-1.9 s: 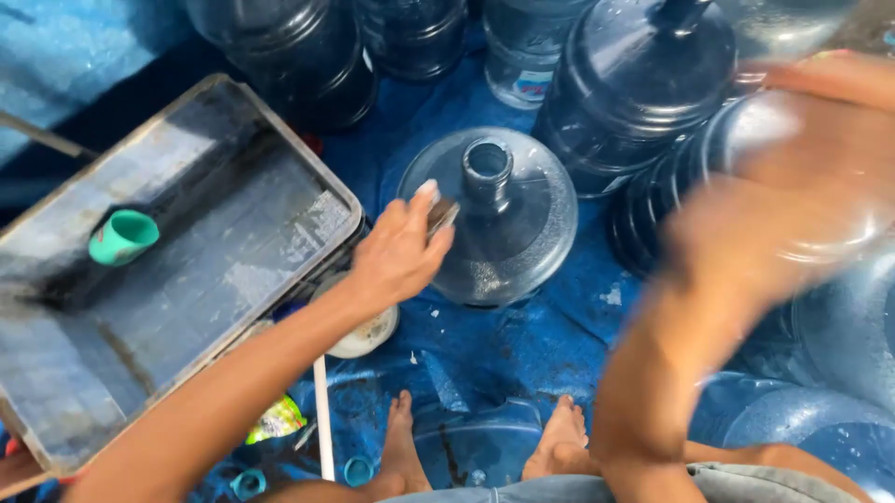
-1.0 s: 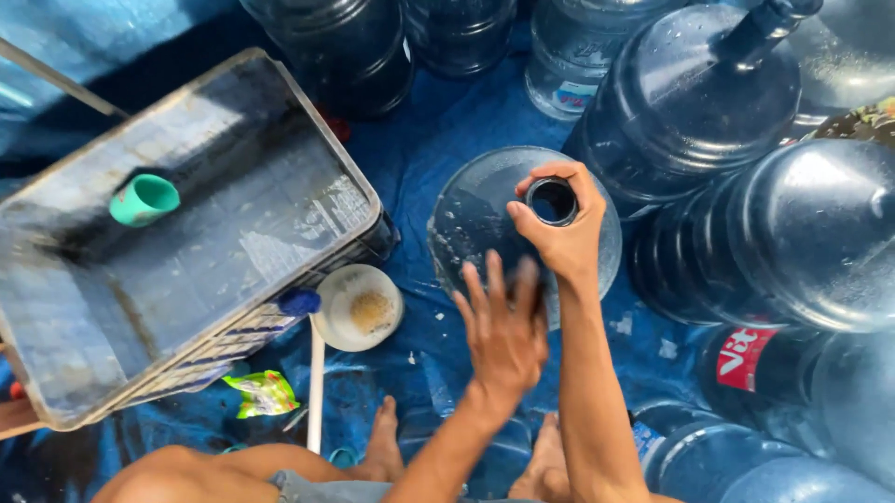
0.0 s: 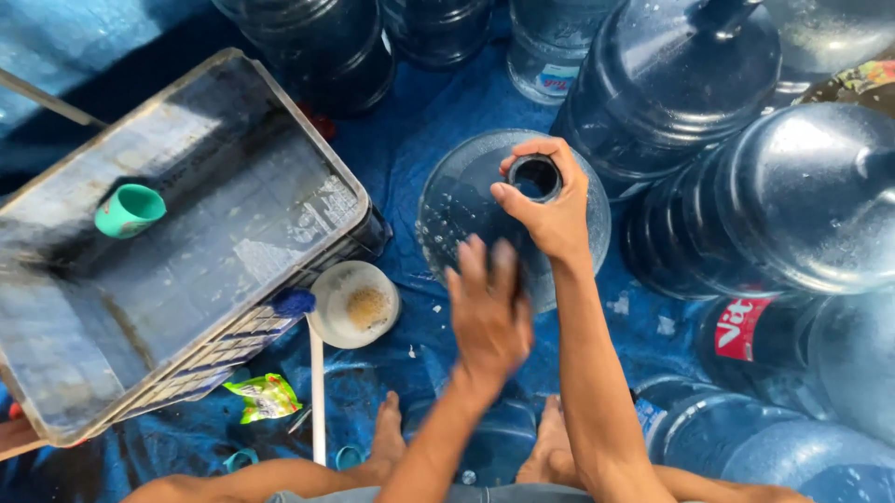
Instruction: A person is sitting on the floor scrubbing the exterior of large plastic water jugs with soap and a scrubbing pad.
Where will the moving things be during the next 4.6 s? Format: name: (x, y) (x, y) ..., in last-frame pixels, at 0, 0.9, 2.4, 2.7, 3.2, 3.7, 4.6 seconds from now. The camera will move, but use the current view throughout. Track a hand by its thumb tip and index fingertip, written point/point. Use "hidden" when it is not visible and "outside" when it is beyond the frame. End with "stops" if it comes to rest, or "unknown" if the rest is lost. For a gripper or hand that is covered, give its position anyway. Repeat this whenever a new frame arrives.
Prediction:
small dark scrubbing pad: (503, 268) (509, 283) (518, 276) (457, 186) (467, 207) (468, 145) (455, 201)
left hand: (522, 281)/(508, 238) (521, 284)/(506, 245) (526, 287)/(519, 243) (478, 214)/(458, 170) (486, 226)/(460, 179) (481, 170)/(469, 125) (474, 221)/(450, 174)
right hand: (491, 181)/(517, 150) (494, 180)/(523, 149) (496, 172)/(526, 144) (494, 173)/(524, 143) (493, 166)/(534, 135) (474, 202)/(507, 171) (490, 196)/(518, 179)

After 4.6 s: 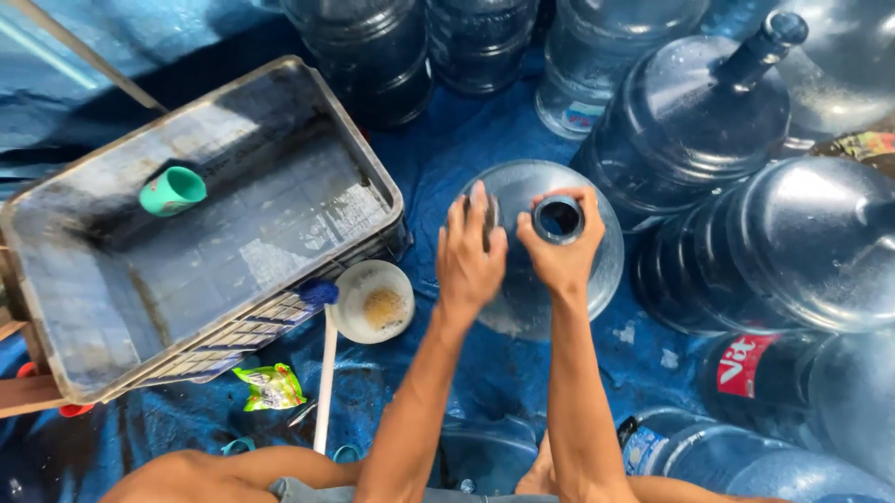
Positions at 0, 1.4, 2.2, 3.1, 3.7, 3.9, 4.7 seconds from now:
small dark scrubbing pad: (485, 217) (507, 213) (503, 261) (476, 256) (491, 271) (488, 240) (531, 248)
left hand: (501, 236)/(483, 191) (526, 230)/(519, 188) (520, 272)/(506, 220) (499, 269)/(463, 223) (513, 277)/(489, 228) (510, 244)/(484, 197) (551, 262)/(541, 217)
right hand: (522, 212)/(549, 198) (547, 249)/(574, 235) (626, 221)/(645, 215) (571, 226)/(601, 220) (595, 235)/(611, 229) (595, 247)/(612, 236) (570, 231)/(586, 223)

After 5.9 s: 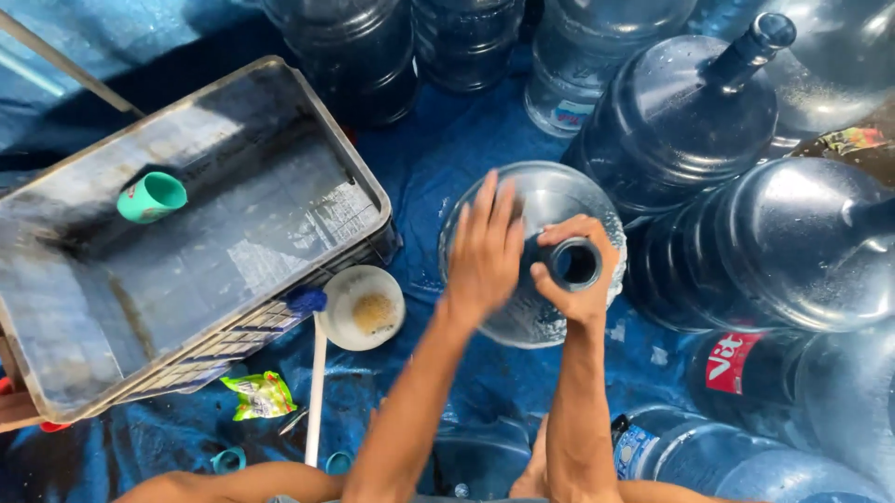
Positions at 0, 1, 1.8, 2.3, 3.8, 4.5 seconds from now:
large blue plastic water jug: (531, 253) (531, 253) (530, 256) (524, 275) (525, 269) (513, 273)
small dark scrubbing pad: (501, 212) (488, 238) (470, 254) (462, 249) (480, 224) (463, 218)
left hand: (520, 225)/(512, 186) (507, 246)/(486, 197) (493, 261)/(459, 210) (487, 255)/(451, 205) (501, 241)/(472, 187) (482, 226)/(456, 175)
right hand: (526, 264)/(552, 243) (548, 251)/(573, 238) (571, 227)/(610, 219) (576, 239)/(601, 233) (588, 228)/(619, 223) (589, 263)/(614, 243)

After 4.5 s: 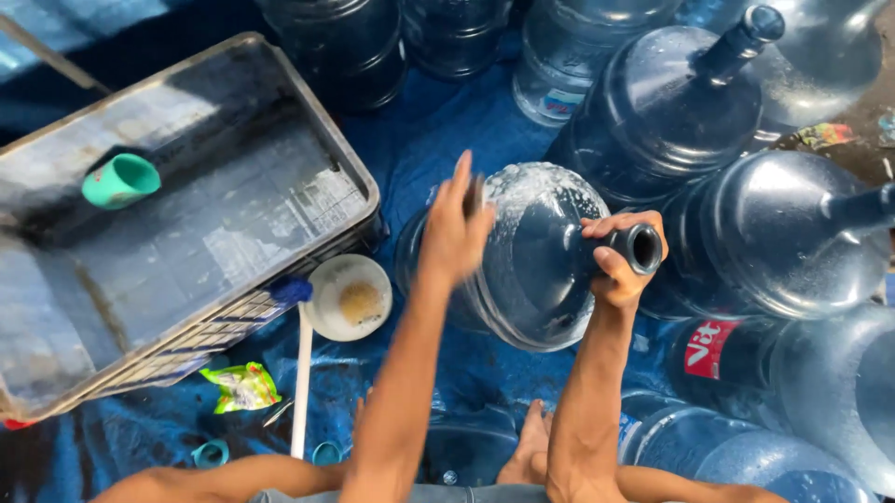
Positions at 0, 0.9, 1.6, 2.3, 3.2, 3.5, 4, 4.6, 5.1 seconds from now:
large blue plastic water jug: (520, 257) (523, 246) (530, 247) (539, 236) (536, 228) (537, 222) (541, 231) (534, 223) (543, 222)
small dark scrubbing pad: (473, 198) (494, 303) (503, 173) (516, 237) (500, 166) (541, 281) (523, 191) (522, 257) (486, 245)
left hand: (492, 208)/(468, 155) (504, 291)/(474, 240) (516, 186)/(495, 127) (532, 240)/(516, 188) (515, 181)/(495, 138) (559, 292)/(550, 253) (541, 207)/(533, 164) (541, 269)/(521, 227) (511, 261)/(475, 217)
right hand: (598, 250)/(623, 231) (626, 230)/(648, 212) (587, 234)/(610, 218) (582, 207)/(601, 201) (549, 211)/(579, 198) (546, 211)/(581, 195) (536, 229)/(568, 210) (528, 226)/(568, 200) (512, 223)/(560, 185)

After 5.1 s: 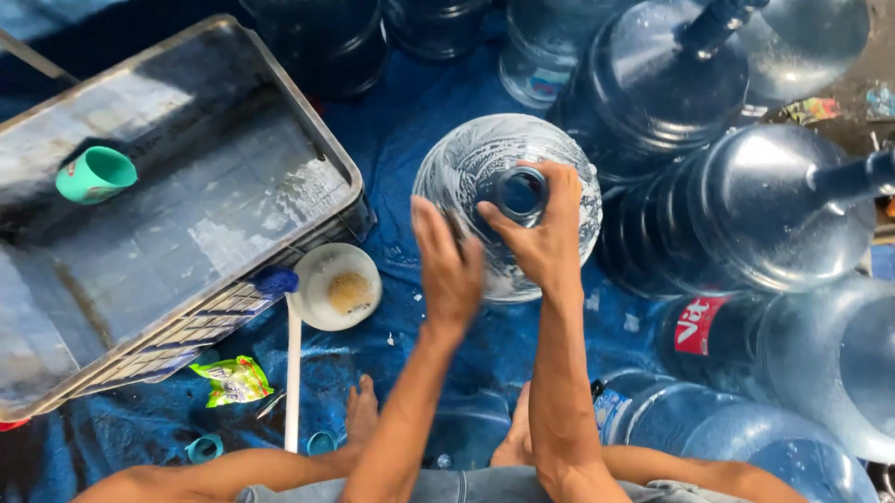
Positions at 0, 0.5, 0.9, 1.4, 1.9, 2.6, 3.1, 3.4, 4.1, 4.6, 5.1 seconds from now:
large blue plastic water jug: (506, 208) (485, 234) (493, 249) (509, 234) (526, 237) (527, 249) (533, 245) (526, 246) (526, 240) (522, 246) (524, 250)
small dark scrubbing pad: (454, 235) (436, 275) (431, 223) (436, 220) (469, 210) (464, 251) (494, 279) (491, 177) (495, 235) (504, 232) (488, 233)
left hand: (482, 250)/(441, 208) (460, 281)/(416, 242) (454, 239)/(418, 189) (453, 230)/(428, 185) (486, 215)/(451, 171) (485, 263)/(449, 209) (513, 281)/(473, 235) (508, 191)/(475, 141) (519, 244)/(493, 189) (522, 245)/(503, 188) (506, 243)/(475, 185)
right hand: (475, 212)/(520, 170) (430, 246)/(472, 198) (485, 217)/(508, 202) (538, 195)/(558, 186) (616, 200)/(637, 192) (597, 212)/(623, 204) (653, 197)/(679, 197) (643, 213)/(660, 205) (636, 198)/(652, 187) (622, 209)/(640, 198) (613, 212)/(631, 201)

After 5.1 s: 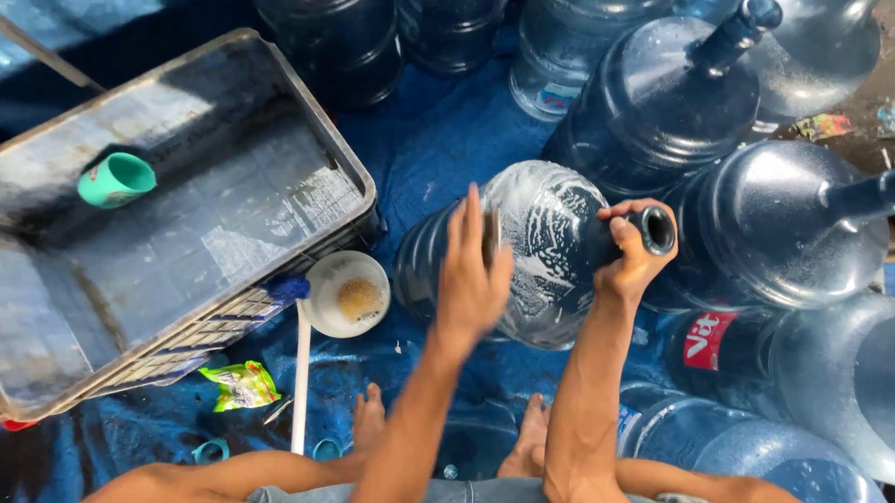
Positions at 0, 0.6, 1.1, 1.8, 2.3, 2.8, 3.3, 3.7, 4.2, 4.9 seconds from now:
small dark scrubbing pad: (489, 238) (479, 296) (515, 313) (482, 251) (500, 198) (509, 183) (516, 211) (509, 292) (508, 311) (466, 227)
left hand: (507, 249)/(478, 189) (501, 292)/(465, 235) (527, 307)/(503, 252) (504, 264)/(468, 207) (516, 217)/(491, 153) (518, 200)/(503, 140) (525, 228)/(515, 175) (529, 288)/(494, 240) (525, 311)/(503, 268) (481, 237)/(449, 190)
right hand: (614, 221)/(631, 210) (596, 216)/(628, 217) (646, 221)/(671, 223) (637, 253)/(666, 246) (652, 236)/(667, 227) (635, 248)/(656, 227) (642, 253)/(662, 237) (660, 242)/(672, 233) (674, 235)/(679, 230) (665, 232)/(673, 217)

